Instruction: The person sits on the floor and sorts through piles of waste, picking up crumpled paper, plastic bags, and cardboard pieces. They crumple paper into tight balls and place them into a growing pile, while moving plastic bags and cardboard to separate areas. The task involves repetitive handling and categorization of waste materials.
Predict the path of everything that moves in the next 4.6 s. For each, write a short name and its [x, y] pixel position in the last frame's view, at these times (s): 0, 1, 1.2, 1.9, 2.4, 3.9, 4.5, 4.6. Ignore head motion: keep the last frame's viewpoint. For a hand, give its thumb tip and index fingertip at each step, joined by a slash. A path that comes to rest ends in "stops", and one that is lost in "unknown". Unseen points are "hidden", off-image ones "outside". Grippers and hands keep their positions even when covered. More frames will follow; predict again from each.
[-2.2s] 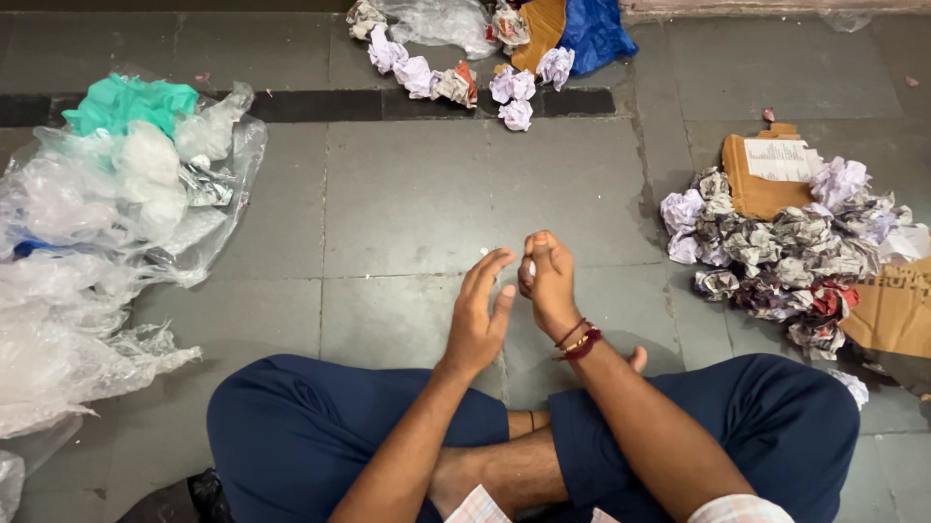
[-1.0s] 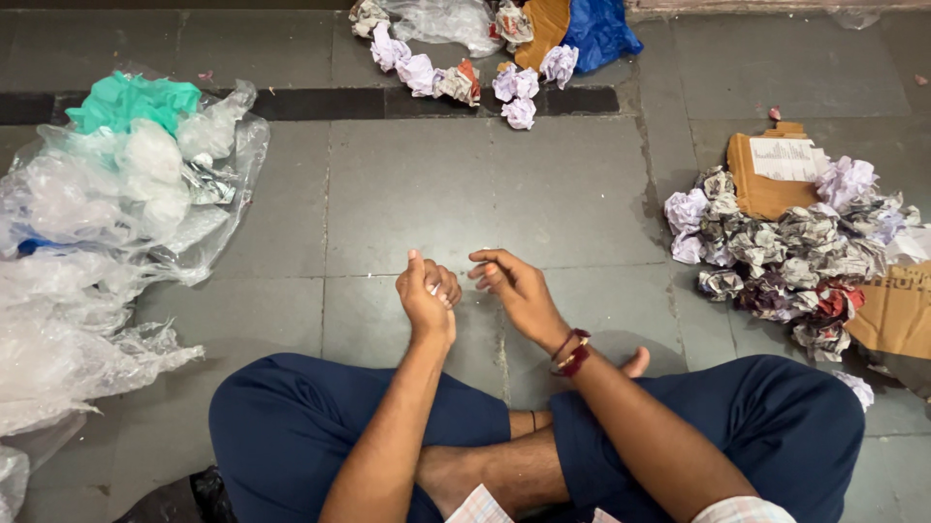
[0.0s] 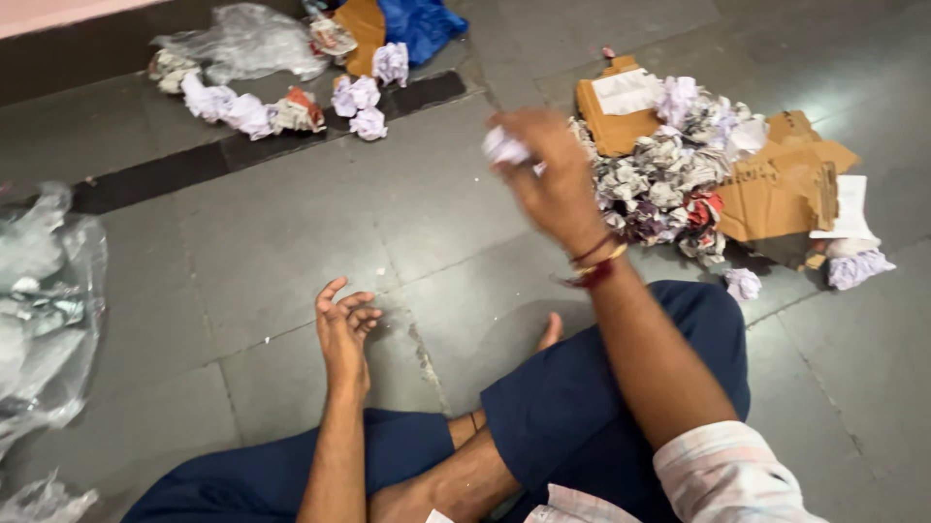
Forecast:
crumpled white paper ball: [368, 123] [368, 123] [368, 123] [368, 123] [372, 195] [332, 346] [376, 323] [379, 315]
left hand: [320, 301]/[343, 281] [327, 297]/[344, 282] [332, 298]/[343, 282] [336, 301]/[351, 284] [336, 298]/[349, 281] [285, 321]/[330, 350] [332, 324]/[377, 284] [341, 321]/[368, 281]
right hand: [497, 164]/[499, 123] [713, 117]/[734, 104] [623, 132]/[628, 114] [389, 173]/[371, 131] [376, 200]/[372, 184] [378, 339]/[367, 302] [392, 340]/[359, 323] [399, 331]/[365, 320]

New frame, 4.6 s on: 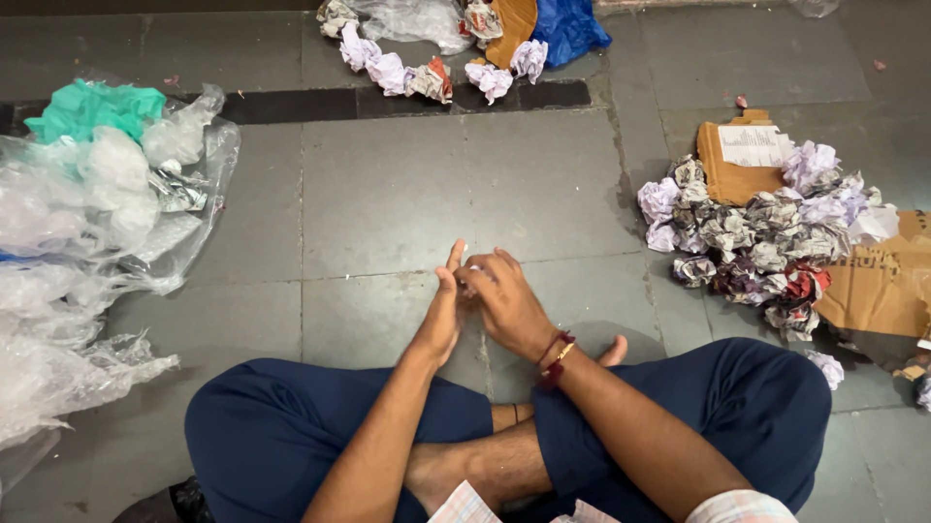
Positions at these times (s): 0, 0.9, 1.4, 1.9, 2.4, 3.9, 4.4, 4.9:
crumpled white paper ball: [473, 273] [479, 276] [482, 277] [418, 277] [440, 280] [915, 191] [884, 204] hidden
left hand: [436, 269]/[459, 243] [466, 281]/[469, 251] [487, 288]/[490, 262] [424, 256]/[438, 262] [415, 254]/[438, 256] [444, 259]/[459, 255] stops
right hand: [484, 294]/[459, 273] [513, 250]/[514, 296] [515, 257]/[465, 249] [479, 271]/[455, 254] [453, 310]/[445, 260] [896, 203]/outside [870, 221]/[899, 190] [782, 168]/[804, 137]

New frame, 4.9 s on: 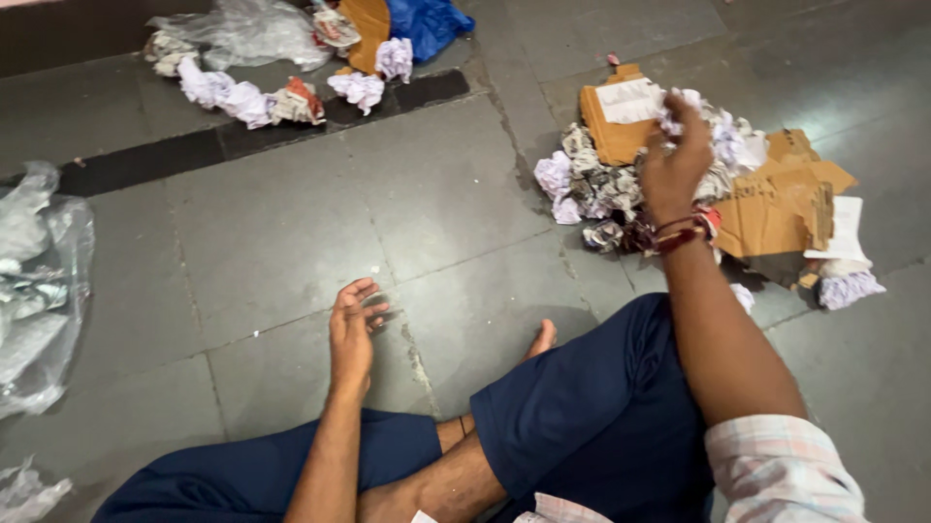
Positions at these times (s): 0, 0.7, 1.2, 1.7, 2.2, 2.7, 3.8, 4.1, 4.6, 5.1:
blue plastic bag: [429, 25] [429, 25] [436, 8] [409, 114] [412, 196] [423, 236] [344, 306] [386, 337] [439, 279] [415, 312]
left hand: [350, 292]/[369, 282] [358, 299]/[376, 290] [367, 292]/[389, 279] [377, 292]/[403, 279] [355, 298]/[376, 281] [346, 335]/[307, 296] [321, 306]/[319, 282] [377, 305]/[385, 281] [388, 306]/[367, 273] [420, 342]/[388, 275]
right hand: [658, 131]/[670, 99] [422, 143]/[418, 105] [404, 42]/outside [399, 154]/[404, 134] [447, 210]/[429, 205] [461, 241]/[440, 240] [377, 360]/[343, 296] [379, 349]/[335, 314] [429, 280]/[425, 263] [411, 312]/[380, 260]

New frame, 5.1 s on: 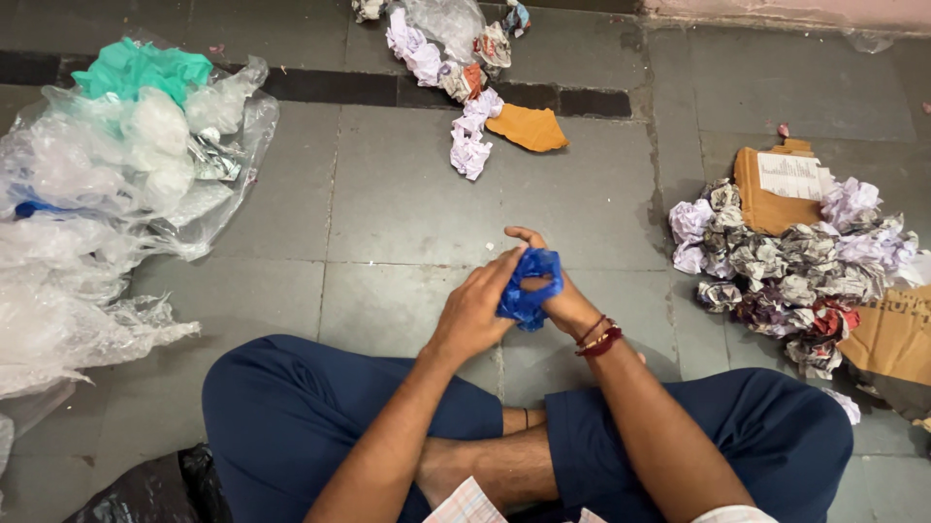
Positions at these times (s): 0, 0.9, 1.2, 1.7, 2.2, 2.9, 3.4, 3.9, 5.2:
blue plastic bag: [529, 288] [475, 287] [508, 253] [518, 272] [495, 265] [401, 220] outside [77, 156] [184, 160]
left hand: [523, 316]/[520, 245] [472, 276]/[479, 267] [496, 270]/[481, 227] [535, 306]/[517, 238] [495, 277]/[505, 241] [436, 229]/[359, 194] [10, 92]/outside [143, 167]/[36, 119] [457, 172]/[459, 144]
right hand: [523, 287]/[509, 234] [485, 307]/[454, 264] [514, 275]/[517, 241] [503, 278]/[505, 263] [516, 271]/[498, 254] [499, 277]/[497, 245] [495, 282]/[495, 247] [488, 282]/[490, 248] [477, 295]/[469, 261]

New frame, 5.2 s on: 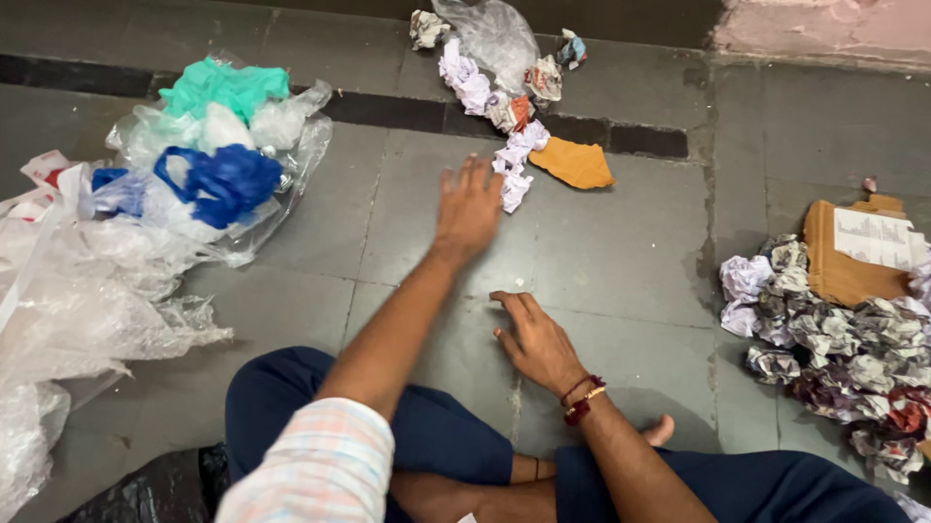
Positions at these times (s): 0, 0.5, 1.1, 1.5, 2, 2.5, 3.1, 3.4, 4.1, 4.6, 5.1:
blue plastic bag: [225, 182] [187, 272] [232, 271] stops
crumpled white paper ball: [512, 189] [512, 189] [512, 189] [519, 177] [465, 250] [517, 320] [550, 313] [560, 315] [464, 291] [464, 312] [493, 303]
left hand: [495, 197]/[499, 169] [274, 242]/[275, 225] [462, 231]/[482, 198] [520, 202]/[525, 191] [462, 264]/[449, 235] [515, 329]/[513, 294] [510, 322]/[520, 311] [534, 339]/[539, 314] [475, 281]/[472, 272] [433, 273]/[457, 312] [467, 286]/[523, 281]
right hand: [500, 331]/[495, 295] [504, 339]/[498, 301] [506, 338]/[500, 302] [503, 332]/[499, 295] [517, 316]/[513, 289] [500, 326]/[504, 285] [561, 278]/[546, 304] [596, 277]/[554, 313] [512, 302]/[499, 292] [497, 314]/[492, 293] [495, 324]/[492, 286]

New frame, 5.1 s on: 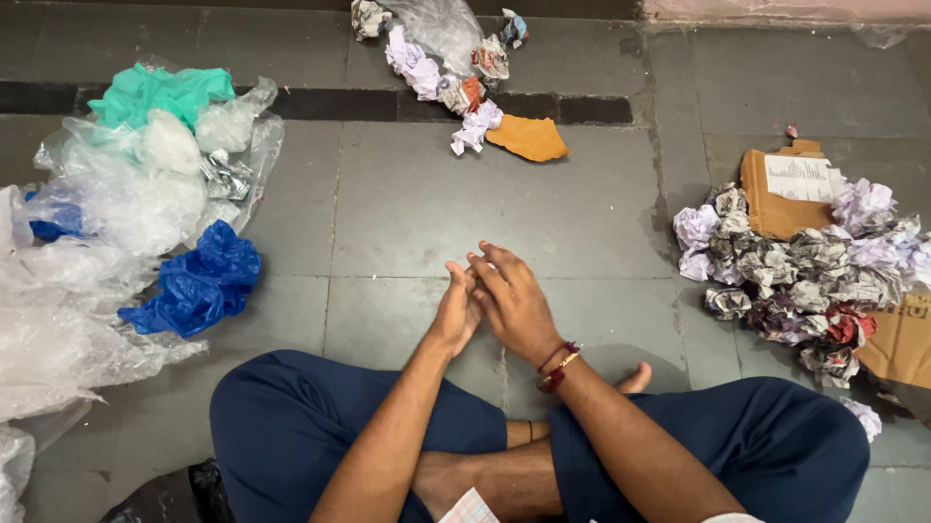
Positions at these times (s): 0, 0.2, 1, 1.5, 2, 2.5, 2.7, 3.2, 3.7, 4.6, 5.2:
crumpled white paper ball: [473, 278] [508, 268] [496, 281] [489, 288] [517, 252] [794, 195] [812, 196] [772, 200] [763, 196] stops
small brown cardboard piece: [527, 138] [527, 138] [527, 138] [527, 138] [527, 138] [527, 138] [527, 138] [527, 138] [527, 138] [524, 143] [541, 209]
left hand: [447, 265]/[497, 256] [460, 266]/[510, 272] [518, 293]/[510, 260] [503, 283]/[504, 268] [517, 298]/[490, 236] [503, 286]/[472, 232] [503, 285]/[474, 233] [502, 285]/[471, 234] [499, 285]/[472, 234] [500, 284]/[478, 239] [492, 280]/[468, 242]
right hand: [478, 295]/[472, 258] [499, 283]/[487, 266] [543, 245]/[533, 277] [510, 266]/[487, 252] [509, 265]/[506, 236] [753, 202]/[784, 173] [778, 199]/[810, 187] [782, 212]/[774, 197] [785, 215]/[776, 197] [531, 169]/[542, 128] [548, 211]/[543, 212]

